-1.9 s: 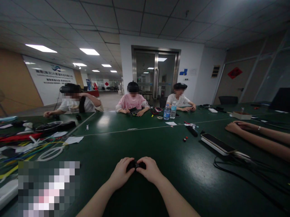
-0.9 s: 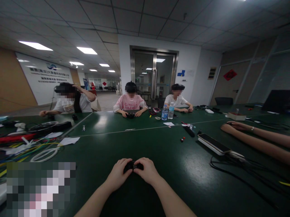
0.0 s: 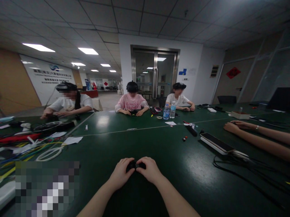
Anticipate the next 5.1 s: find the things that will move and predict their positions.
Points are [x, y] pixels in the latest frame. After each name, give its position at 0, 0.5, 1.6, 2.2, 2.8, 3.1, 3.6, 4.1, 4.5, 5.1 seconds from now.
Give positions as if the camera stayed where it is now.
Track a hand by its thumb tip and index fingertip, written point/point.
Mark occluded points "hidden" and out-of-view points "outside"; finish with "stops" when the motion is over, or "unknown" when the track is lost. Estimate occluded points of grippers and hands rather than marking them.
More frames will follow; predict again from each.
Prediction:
small black battery cover: hidden [138, 161] [151, 153] hidden hidden hidden hidden hidden hidden hidden
left hand: [133, 169]/[134, 160] [132, 169]/[134, 160] [132, 169]/[134, 160] [132, 169]/[134, 160] [132, 169]/[134, 160] [128, 159]/[126, 148] [94, 154]/[88, 154] [118, 154]/[115, 149] [136, 169]/[135, 157] [134, 169]/[136, 160]
right hand: [137, 169]/[136, 164] [139, 163]/[137, 160] [149, 154]/[148, 148] [137, 169]/[135, 164] [138, 169]/[136, 161] [140, 169]/[137, 160] [141, 168]/[138, 160] [141, 168]/[138, 159] [140, 168]/[137, 162] [137, 169]/[137, 164]

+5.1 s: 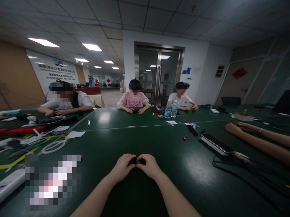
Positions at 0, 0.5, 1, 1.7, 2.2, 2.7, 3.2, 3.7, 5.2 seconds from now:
small black battery cover: hidden hidden [144, 156] [157, 149] [149, 153] [140, 161] stops
right hand: [137, 165]/[137, 160] [137, 165]/[136, 161] [141, 157]/[140, 155] [154, 148]/[155, 144] [146, 153]/[146, 149] [138, 164]/[135, 160] stops

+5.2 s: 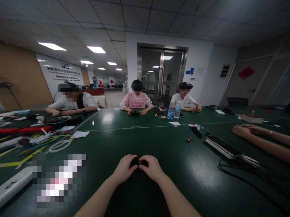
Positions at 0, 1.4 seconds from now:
small black battery cover: [143, 162] [160, 149]
right hand: [140, 167]/[139, 161] [157, 147]/[159, 143]

